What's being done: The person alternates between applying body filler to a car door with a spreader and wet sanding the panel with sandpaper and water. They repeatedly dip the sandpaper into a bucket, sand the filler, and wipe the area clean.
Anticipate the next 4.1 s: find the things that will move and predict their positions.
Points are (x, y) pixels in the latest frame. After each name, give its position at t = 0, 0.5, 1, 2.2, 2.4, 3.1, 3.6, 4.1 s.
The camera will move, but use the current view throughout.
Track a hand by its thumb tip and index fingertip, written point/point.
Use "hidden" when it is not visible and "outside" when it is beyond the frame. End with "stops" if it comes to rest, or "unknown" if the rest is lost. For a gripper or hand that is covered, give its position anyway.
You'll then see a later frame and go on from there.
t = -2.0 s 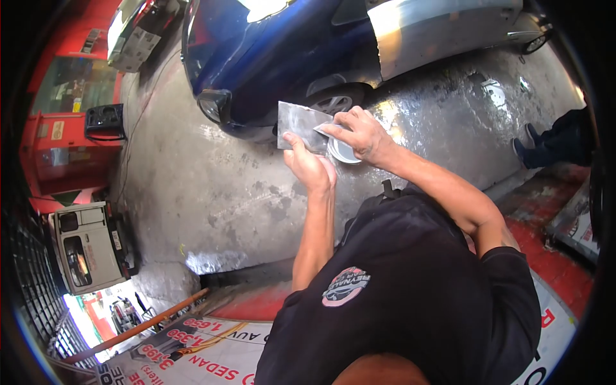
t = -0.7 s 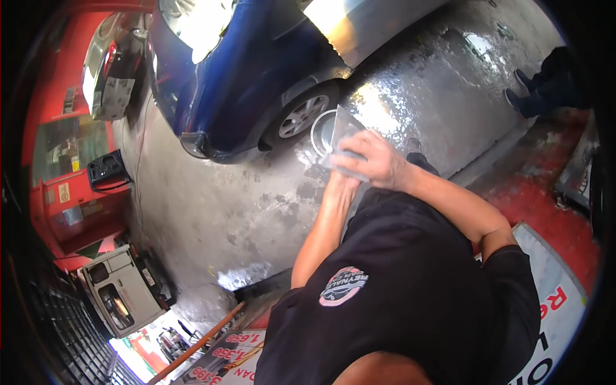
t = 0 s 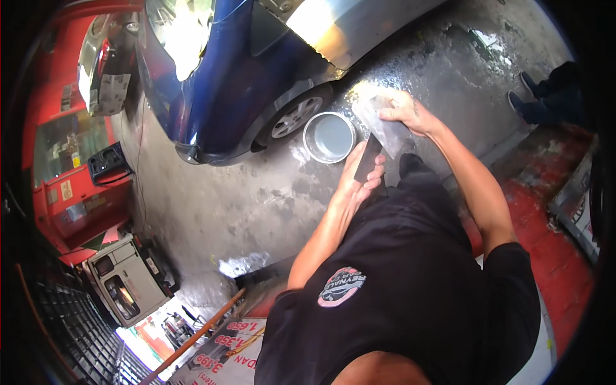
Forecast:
metal filler spreader: (368, 158) (363, 124) (362, 158) (348, 142) (353, 141) stops
metal filler spreader: (379, 121) (401, 116) (414, 89) (341, 68) (332, 62) (309, 47) (309, 59) (315, 59)
left hand: (366, 141)/(372, 146) (351, 115)/(355, 110) (354, 138)/(362, 139) (348, 133)/(356, 135) (352, 132)/(358, 132) (361, 133)/(363, 133) stops
right hand: (378, 112)/(371, 101) (410, 128)/(399, 113) (410, 80)/(404, 80) (347, 74)/(347, 62) (340, 63)/(337, 55) (314, 45)/(303, 39) (311, 54)/(299, 54) (318, 56)/(307, 53)

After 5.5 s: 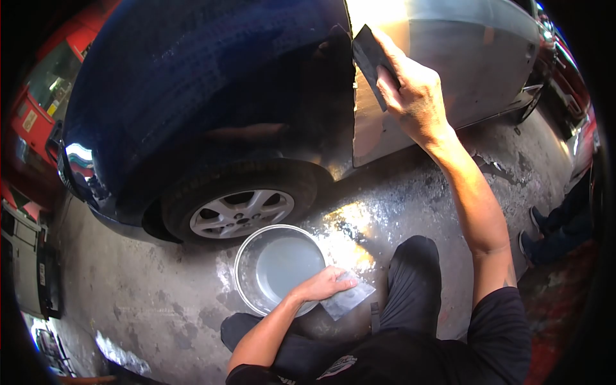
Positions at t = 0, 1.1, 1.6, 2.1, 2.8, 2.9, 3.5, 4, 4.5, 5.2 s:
metal filler spreader: (347, 295) (348, 296) (349, 295) (350, 295) (351, 294) (350, 294) (351, 295) (351, 294) (351, 293) (331, 241)
metal filler spreader: (372, 64) (372, 95) (370, 105) (369, 116) (366, 136) (366, 138) (365, 149) (364, 156) (365, 163) (376, 186)
left hand: (356, 283)/(355, 284) (360, 282)/(360, 285) (358, 283)/(357, 284) (360, 282)/(360, 284) (360, 281)/(359, 284) (359, 282)/(358, 285) (358, 283)/(358, 284) (358, 283)/(358, 284) (355, 281)/(354, 283) (319, 234)/(322, 226)
right hand: (381, 70)/(374, 30) (383, 102)/(376, 67) (383, 116)/(373, 84) (380, 129)/(374, 97) (377, 147)/(371, 118) (377, 150)/(371, 122) (374, 159)/(367, 135) (374, 166)/(367, 142) (377, 174)/(368, 153) (389, 197)/(388, 178)

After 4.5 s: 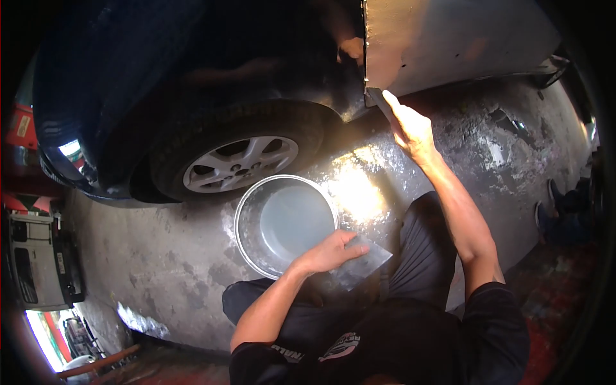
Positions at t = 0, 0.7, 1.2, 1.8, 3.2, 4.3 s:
metal filler spreader: (361, 262) (340, 197) (361, 175) (365, 196) (352, 218) (352, 219)
metal filler spreader: (381, 104) (395, 133) (402, 180) (406, 179) outside (381, 90)
left hand: (367, 249)/(365, 249) (325, 189)/(330, 178) (346, 168)/(352, 160) (360, 175)/(365, 163) (347, 208)/(351, 198) (345, 207)/(348, 197)
right hand: (396, 118)/(385, 92) (410, 147)/(410, 125) (415, 191)/(404, 180) (415, 176)/(410, 167) outside (387, 102)/(386, 82)

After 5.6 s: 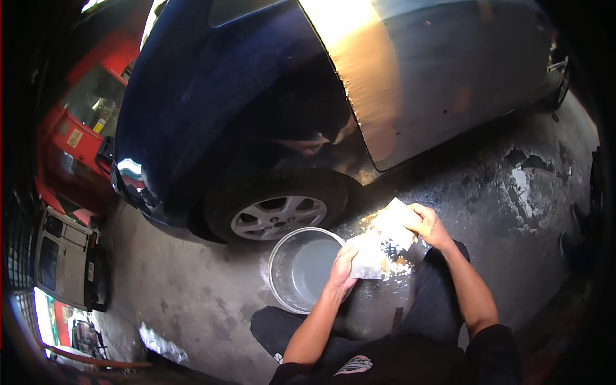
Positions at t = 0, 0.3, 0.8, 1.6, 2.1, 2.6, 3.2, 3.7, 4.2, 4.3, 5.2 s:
metal filler spreader: (365, 257) (362, 257) (367, 260) (365, 258) (362, 258) (363, 258) (364, 256) (363, 257) (359, 248) (364, 245) (369, 241)
metal filler spreader: (398, 223) (409, 181) (323, 6) (291, 3) (309, 37) (324, 60) (343, 98) (358, 133) (378, 212) (383, 226) (384, 273)
right hand: (407, 221)/(404, 215) (415, 184)/(415, 174) (338, 0)/outside outside (311, 38)/(275, 15) (333, 57)/(305, 29) (352, 107)/(335, 76) (367, 143)/(350, 114) (390, 216)/(393, 207) (391, 234)/(392, 225) (387, 267)/(380, 262)

